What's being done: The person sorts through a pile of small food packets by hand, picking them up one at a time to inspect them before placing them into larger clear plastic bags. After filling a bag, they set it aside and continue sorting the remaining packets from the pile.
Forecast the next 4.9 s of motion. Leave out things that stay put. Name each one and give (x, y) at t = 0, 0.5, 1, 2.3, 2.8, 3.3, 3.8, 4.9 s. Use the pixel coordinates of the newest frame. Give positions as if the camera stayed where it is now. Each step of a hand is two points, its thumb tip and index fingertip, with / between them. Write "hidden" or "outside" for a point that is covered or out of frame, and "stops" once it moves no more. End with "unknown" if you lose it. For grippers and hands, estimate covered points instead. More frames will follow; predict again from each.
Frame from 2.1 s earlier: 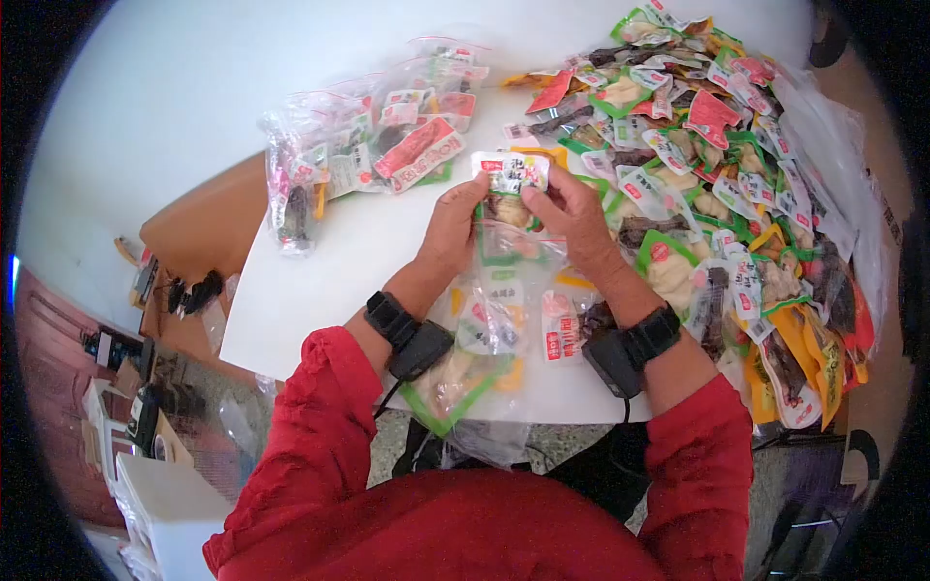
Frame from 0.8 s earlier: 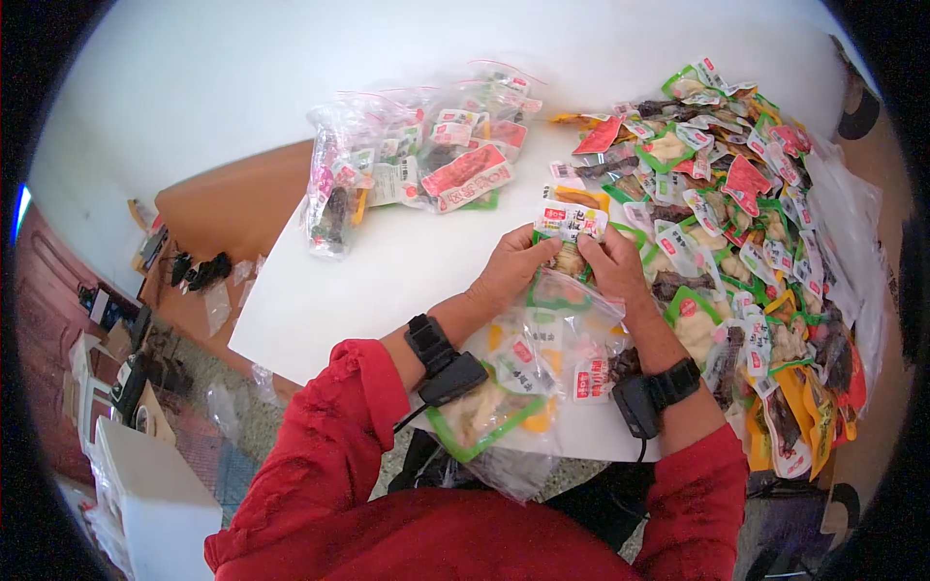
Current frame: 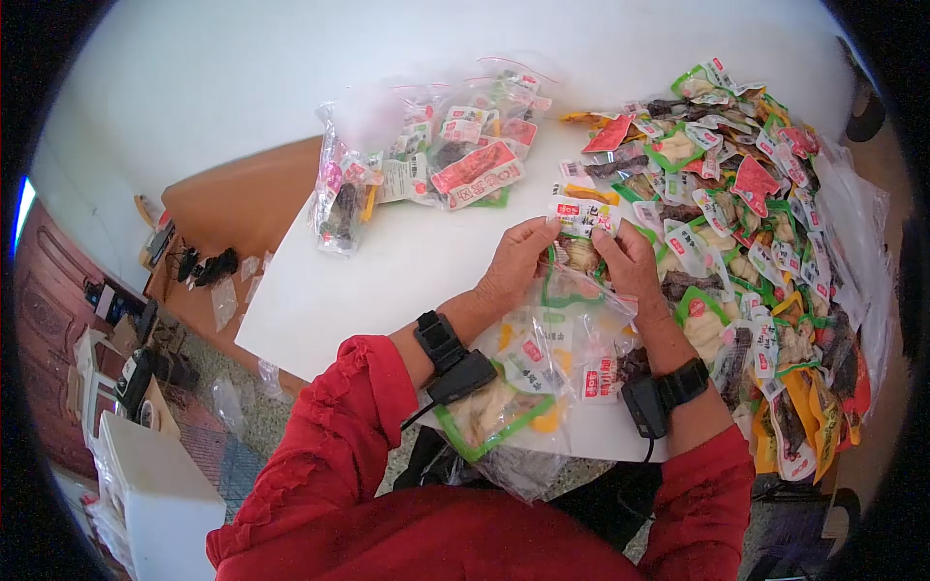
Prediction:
small green-edged snack packet with white label: (580, 240) (577, 242) (577, 242) (577, 242) (577, 240) (587, 237) (596, 235) (583, 214)
left hand: (555, 228)/(567, 233) (543, 213)/(560, 236) (541, 212)/(559, 235) (552, 223)/(563, 232) (554, 226)/(564, 230) (576, 246)/(587, 237) (592, 271)/(598, 245) (579, 260)/(576, 219)
right hand: (596, 233)/(594, 234) (595, 234)/(591, 235) (595, 234)/(591, 235) (591, 234)/(594, 246) (591, 234)/(595, 247) (606, 223)/(607, 241) (620, 218)/(614, 229) (605, 226)/(600, 229)

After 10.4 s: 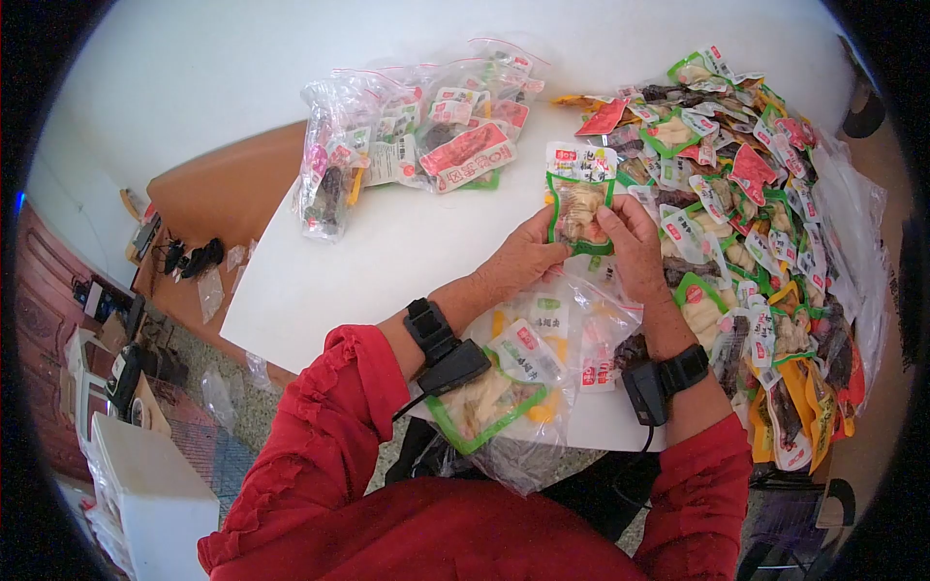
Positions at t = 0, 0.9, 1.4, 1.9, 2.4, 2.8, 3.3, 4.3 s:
small green-edged snack packet with white label: (580, 199) (580, 203) (581, 203) (593, 197) (607, 212) (600, 211) (609, 209) (516, 296)
clear zip bag of snack packets: (526, 360) (526, 360) (526, 360) (526, 360) (526, 360) (526, 360) (530, 338) (508, 332)
left hand: (572, 250)/(576, 207) (569, 252)/(580, 219) (567, 257)/(581, 220) (574, 234)/(574, 194) (550, 243)/(583, 204) (571, 224)/(573, 221) (556, 207)/(553, 192) (553, 213)/(548, 215)
right hand: (602, 210)/(599, 213) (602, 211)/(597, 212) (603, 210)/(597, 211) (608, 207)/(617, 191) (614, 203)/(601, 200) (607, 205)/(598, 203) (634, 196)/(636, 187) (576, 245)/(558, 226)

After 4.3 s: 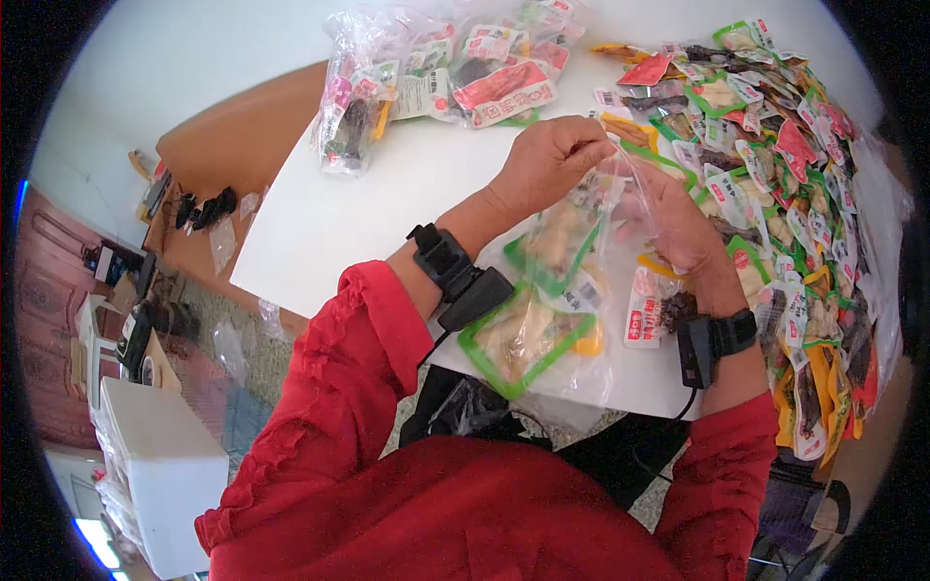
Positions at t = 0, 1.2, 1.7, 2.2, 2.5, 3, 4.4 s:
small green-edged snack packet with white label: (561, 240) (540, 252) (539, 240) (544, 251) (544, 251) (546, 257) (562, 271)
clear zip bag of snack packets: (559, 276) (569, 283) (575, 283) (573, 288) (571, 288) (574, 287) (568, 309)
clear packet with dark duck leg: (770, 312) (770, 312) (770, 312) (770, 312) (770, 312) (785, 327) (631, 228)
left hand: (606, 153)/(600, 156) (609, 170)/(596, 173) (610, 174)/(602, 179) (611, 176)/(608, 173) (614, 177)/(608, 174) (611, 160)/(624, 160) (618, 162)/(628, 169)

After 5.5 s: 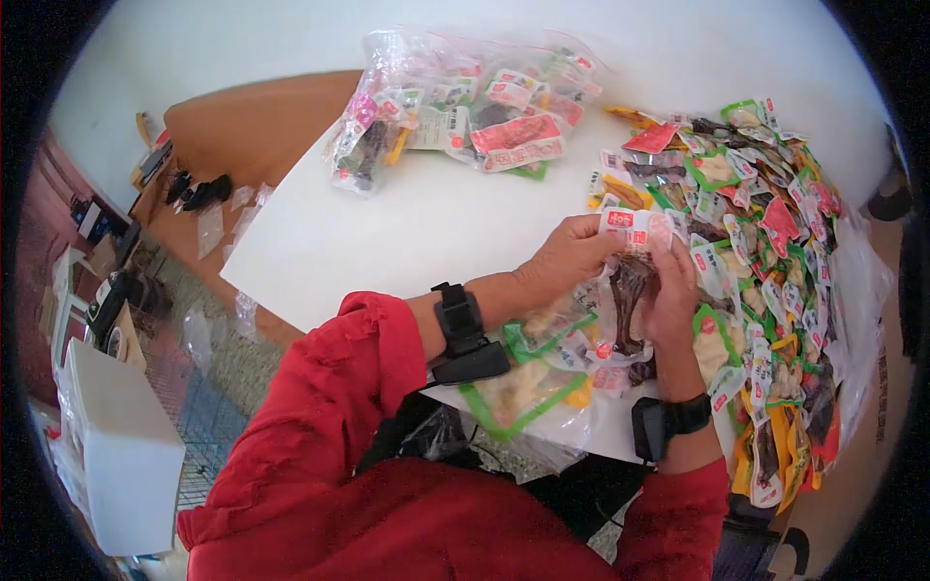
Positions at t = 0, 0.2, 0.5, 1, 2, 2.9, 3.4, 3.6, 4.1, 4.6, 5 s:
clear packet with dark duck leg: (629, 288) (626, 287) (626, 287) (627, 287) (618, 258) (602, 224) (622, 285) (623, 283) (604, 307) (614, 306) (625, 297)
left hand: (626, 240)/(634, 246) (618, 228)/(630, 238) (613, 218)/(629, 240) (615, 214)/(631, 242) (614, 220)/(617, 233) (603, 219)/(624, 236) (631, 279)/(636, 291) (631, 275)/(637, 286) (625, 265)/(630, 262) (615, 261)/(624, 261) (632, 263)/(637, 269)
right hand: (660, 242)/(647, 225) (663, 243)/(650, 225) (664, 241)/(648, 224) (664, 241)/(648, 226) (648, 245)/(645, 250) (693, 238)/(689, 222) (683, 238)/(668, 230) (688, 235)/(674, 225) (656, 245)/(647, 240) (667, 242)/(655, 237) (682, 238)/(671, 239)

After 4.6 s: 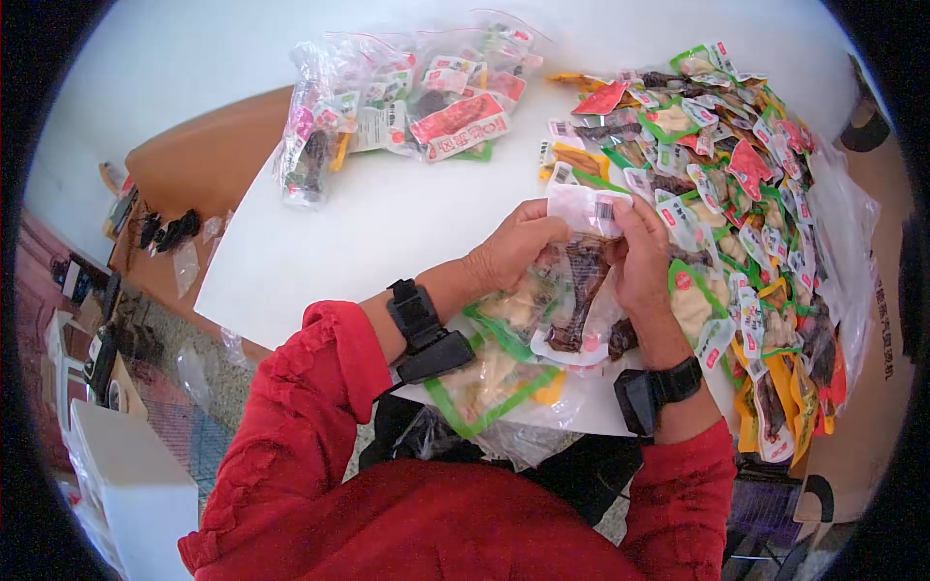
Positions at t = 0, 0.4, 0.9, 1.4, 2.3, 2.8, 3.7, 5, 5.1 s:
clear zip bag of snack packets: (516, 346) (516, 346) (516, 346) (516, 346) (516, 346) (516, 346) (516, 346) (526, 328) (523, 326)
clear packet with dark duck leg: (581, 276) (592, 265) (590, 266) (592, 266) (592, 266) (588, 262) (584, 263) (675, 189) (653, 197)
left hand: (569, 230)/(580, 228) (586, 229)/(594, 234) (584, 233)/(593, 239) (592, 238)/(599, 243) (587, 256)/(604, 246) unknown
right hand: (622, 201)/(608, 198) (638, 195)/(626, 198) (634, 196)/(625, 203) (636, 197)/(626, 201) (635, 195)/(625, 193) (636, 197)/(621, 194) (634, 195)/(622, 198) (737, 184)/(730, 173) (709, 179)/(700, 176)

